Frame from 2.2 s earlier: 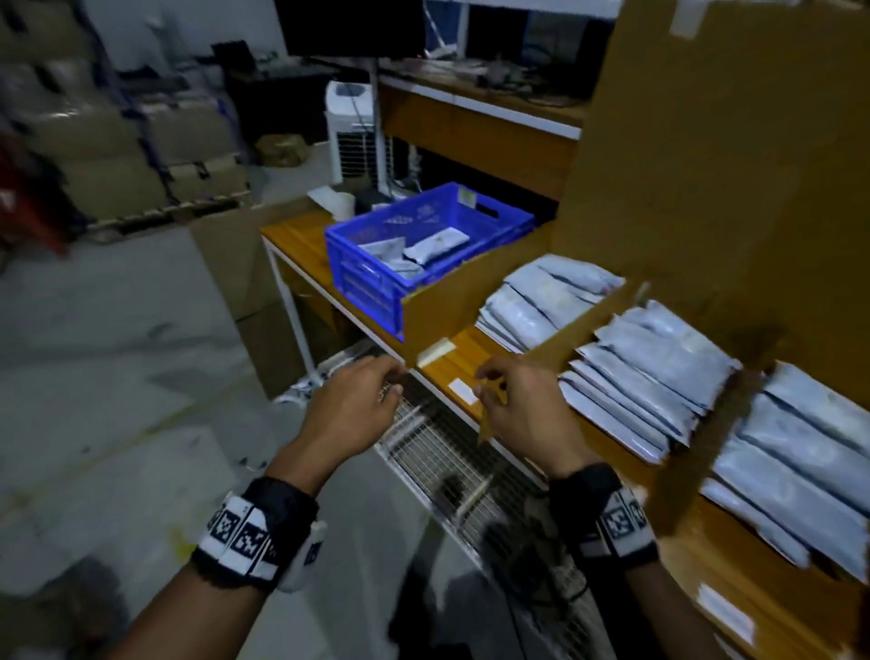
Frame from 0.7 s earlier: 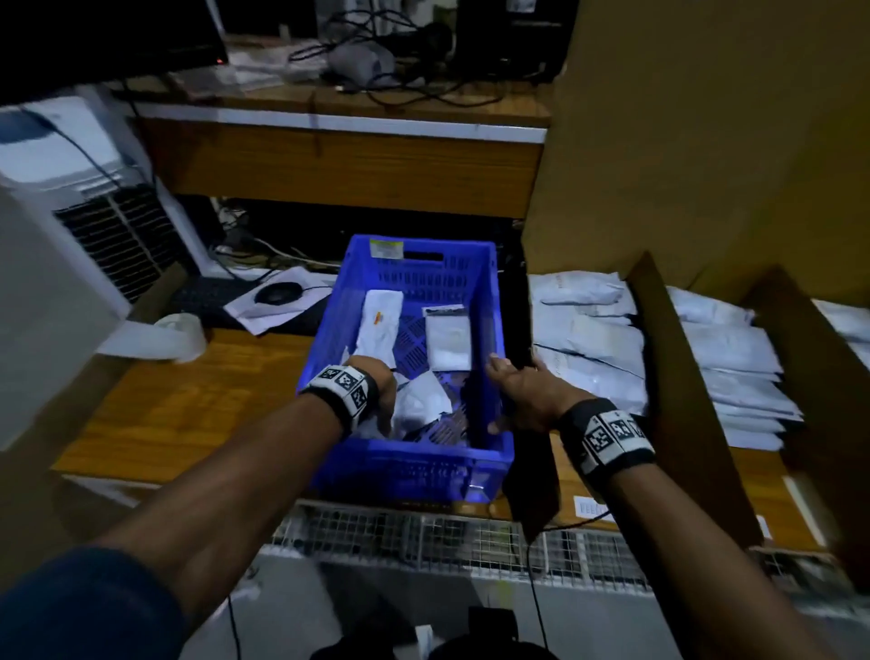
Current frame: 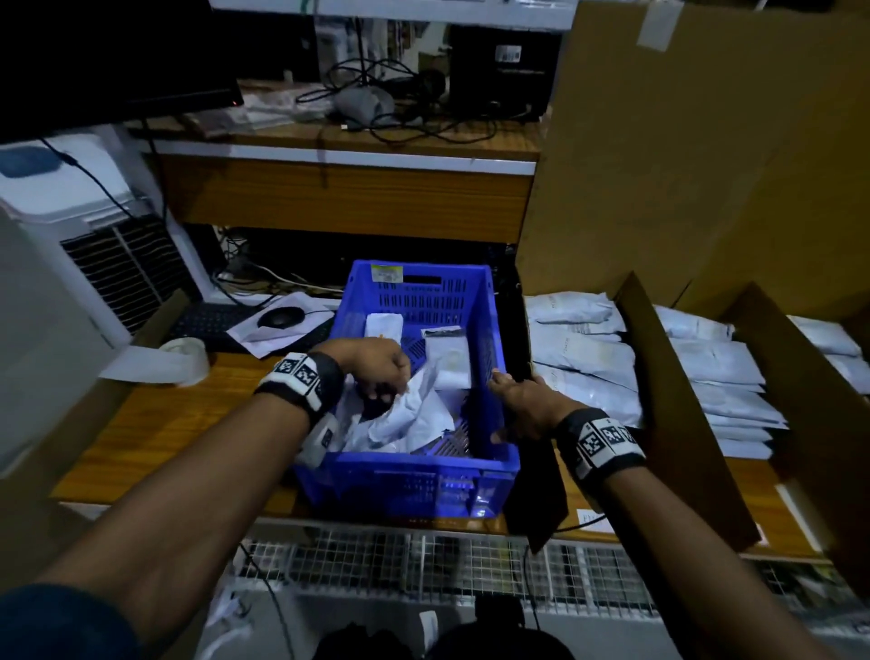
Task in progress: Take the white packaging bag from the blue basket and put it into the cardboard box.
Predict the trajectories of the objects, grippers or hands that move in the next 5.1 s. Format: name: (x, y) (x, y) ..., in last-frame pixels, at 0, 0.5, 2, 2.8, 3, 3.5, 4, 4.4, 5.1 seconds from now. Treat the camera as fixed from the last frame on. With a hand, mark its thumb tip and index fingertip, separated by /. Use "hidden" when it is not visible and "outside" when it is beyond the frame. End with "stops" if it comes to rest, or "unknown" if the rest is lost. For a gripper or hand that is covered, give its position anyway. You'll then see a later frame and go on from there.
white packaging bag with red writing: (394, 414) (467, 385) (506, 336) (508, 338) (502, 332) (494, 326) (515, 322) (505, 321) (523, 342)
glossy white packaging bag with orange mark: (383, 331) (383, 331) (383, 331) (383, 331) (383, 331) (393, 347) (434, 299) (434, 285) (485, 335)
left hand: (406, 389)/(397, 389) (480, 425)/(470, 421) (479, 404)/(480, 360) (395, 328)/(394, 328) (394, 339)/(386, 332) (395, 349)/(370, 333) (433, 292)/(435, 285) (435, 277)/(437, 268) (447, 340)/(484, 323)
right hand: (490, 434)/(488, 379) (492, 339)/(490, 355) (558, 289)/(559, 284) (509, 322)/(510, 311) (507, 310)/(506, 303) (500, 311)/(496, 302) (524, 311)/(556, 261) (519, 313)/(496, 286) (508, 278)/(486, 295)

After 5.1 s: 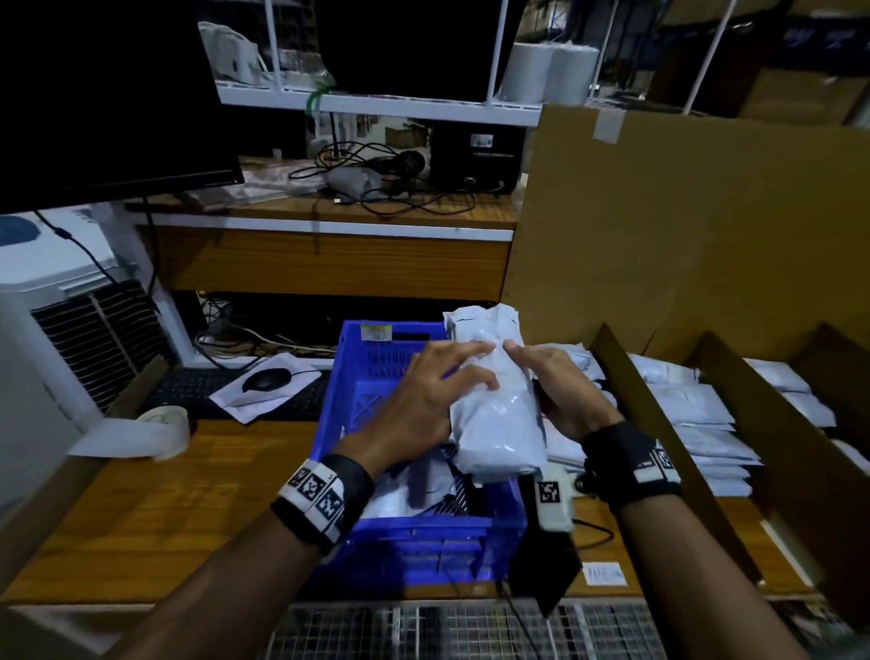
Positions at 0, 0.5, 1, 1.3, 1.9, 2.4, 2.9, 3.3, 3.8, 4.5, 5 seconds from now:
white packaging bag with red writing: (523, 397) (528, 386) (562, 370) (585, 391) (829, 493) outside outside (805, 395) (729, 371) (734, 368) (717, 366)
glossy white packaging bag with orange mark: (491, 393) (487, 371) (502, 372) (492, 361) (810, 461) outside (867, 382) (807, 373) (781, 367) (779, 367) (835, 357)
left hand: (452, 399)/(488, 381) (483, 355)/(457, 331) (483, 397)/(472, 365) (479, 383)/(472, 353) (768, 485)/(730, 435) outside (846, 373)/(820, 371) (789, 366)/(773, 366) (767, 363)/(749, 364) (766, 361)/(750, 362) (819, 359)/(804, 355)
right hand: (509, 339)/(487, 355) (510, 342)/(492, 335) (565, 362)/(551, 341) (630, 419)/(611, 361) outside outside outside outside/(856, 374) (784, 368)/(753, 348) (773, 382)/(740, 357) (817, 346)/(794, 333)

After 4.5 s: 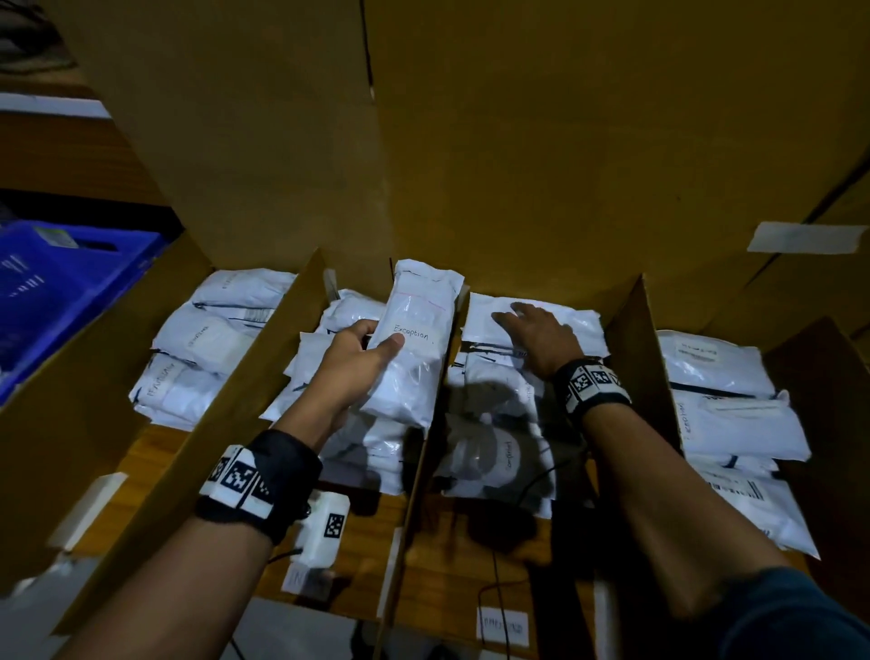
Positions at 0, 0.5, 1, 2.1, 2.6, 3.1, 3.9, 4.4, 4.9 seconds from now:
glossy white packaging bag with orange mark: (413, 343) (423, 342) (542, 463) (832, 432) (764, 365) (689, 341) (728, 368) (728, 368) hidden
left hand: (399, 332)/(397, 330) (397, 344)/(401, 333) (528, 498)/(516, 453) (718, 443)/(688, 371) (690, 426)/(686, 351) (679, 434)/(676, 356) (690, 449)/(683, 425) outside outside
right hand: (529, 355)/(498, 315) (525, 316)/(512, 291) (513, 554)/(573, 423) (848, 524)/outside (804, 439)/(822, 378) (743, 379)/(731, 323) (800, 416)/(775, 388) outside outside

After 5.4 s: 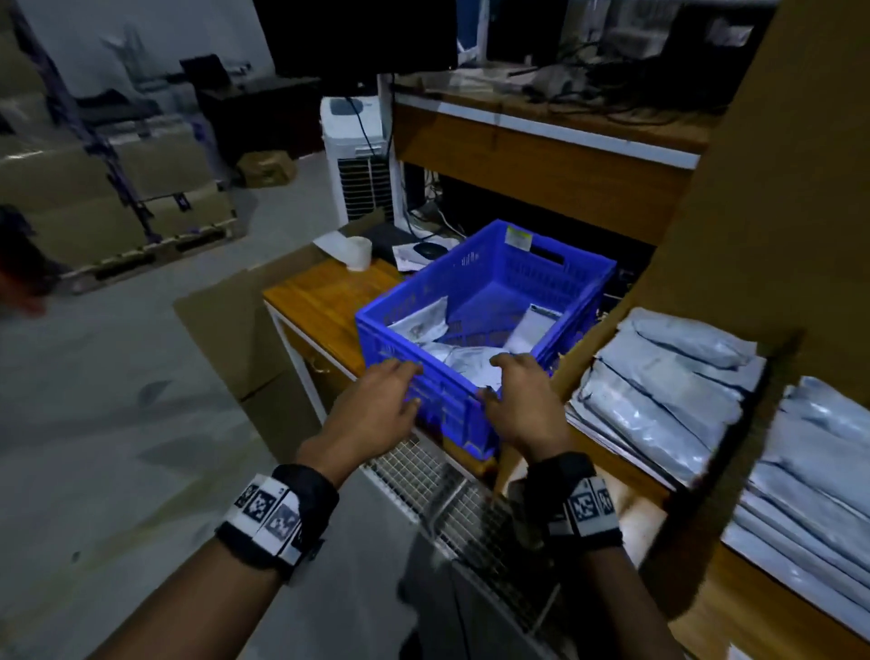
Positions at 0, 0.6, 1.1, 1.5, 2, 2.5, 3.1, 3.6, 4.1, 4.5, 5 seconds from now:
long creased white packaging bag: (474, 363) (474, 363) (484, 366) (490, 329) (463, 252) (464, 251) (488, 213) (498, 233) (512, 225) (549, 243) (594, 241)
left hand: (417, 397)/(419, 367) (464, 322)/(455, 323) (479, 352)/(489, 342) (495, 307)/(489, 307) (470, 217)/(484, 214) (463, 185)/(463, 194) (484, 192)/(507, 219) (497, 231)/(506, 229) (496, 185)/(502, 198) (508, 183)/(522, 197) (532, 257)/(557, 241)
right hand: (481, 390)/(496, 361) (492, 384)/(534, 334) (496, 395)/(536, 341) (492, 386)/(535, 337) (446, 289)/(512, 266) (440, 296)/(451, 290) (514, 294)/(525, 267) (496, 265)/(541, 260) (512, 268)/(523, 259) (512, 277)/(538, 264) (562, 254)/(578, 244)

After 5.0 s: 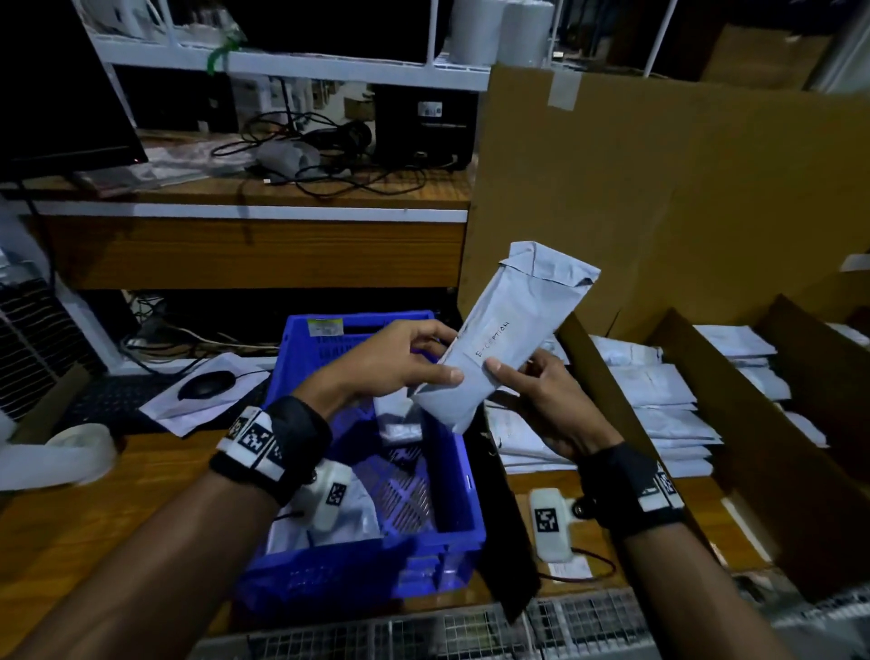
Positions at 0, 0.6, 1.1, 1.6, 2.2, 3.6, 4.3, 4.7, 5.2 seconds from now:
long creased white packaging bag: (506, 333) (516, 337) (488, 347) (488, 339) (469, 306) (586, 391) outside outside outside
short flat white packaging bag: (398, 415) (398, 415) (402, 400) (392, 345) (418, 334) (473, 339) outside outside outside
left hand: (462, 376)/(464, 345) (412, 354)/(412, 361) (409, 406)/(394, 410) (388, 363)/(379, 361) (421, 362)/(407, 345) (423, 379)/(429, 381) outside/(862, 565) outside outside
right hand: (491, 360)/(484, 339) (505, 357)/(511, 346) (490, 363)/(488, 354) (493, 346)/(506, 332) (459, 296)/(433, 319) (580, 442)/(580, 389) outside outside outside

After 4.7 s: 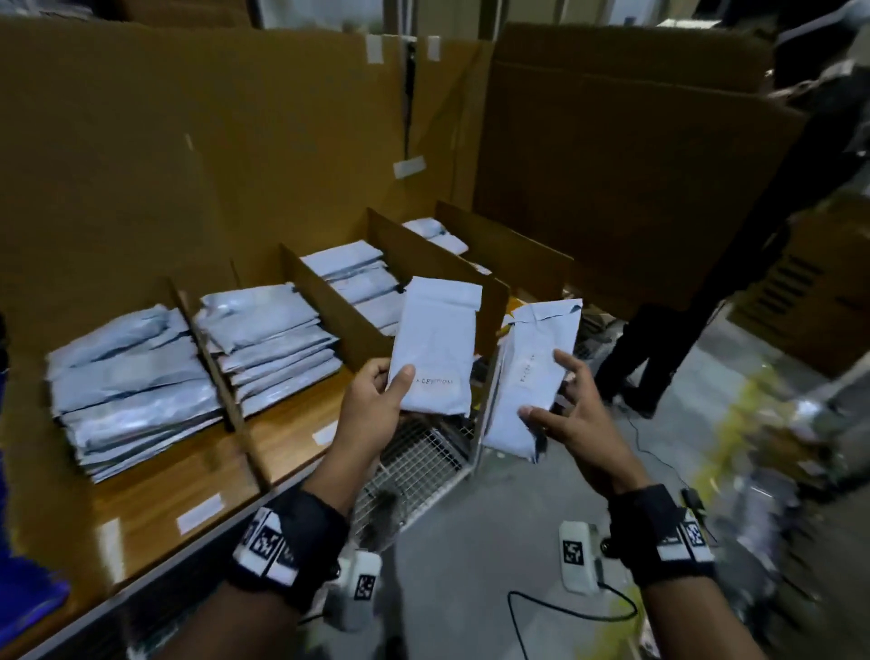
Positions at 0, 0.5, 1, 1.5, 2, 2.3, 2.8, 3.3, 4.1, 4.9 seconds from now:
long creased white packaging bag: (531, 377) (544, 243) (487, 248) (461, 258) (463, 244) stops
short flat white packaging bag: (436, 346) (452, 233) (433, 217) (428, 218) (432, 212) (454, 198) (475, 198) (433, 201) (439, 239) (439, 239)
left hand: (412, 358)/(410, 359) (448, 249)/(435, 249) (430, 231)/(418, 232) (425, 232)/(413, 232) (428, 229)/(416, 225) (445, 217)/(438, 214) (481, 220)/(472, 211) (427, 239)/(404, 220) (426, 235)/(407, 220) (378, 328)/(369, 326)
right hand: (525, 405)/(553, 349) (544, 258)/(554, 242) (482, 254)/(480, 259) (452, 268)/(464, 271) (462, 232)/(466, 238) (465, 202)/(461, 194) (461, 199)/(467, 188) (445, 221)/(434, 200) (437, 253)/(418, 243) (425, 294)/(412, 285)

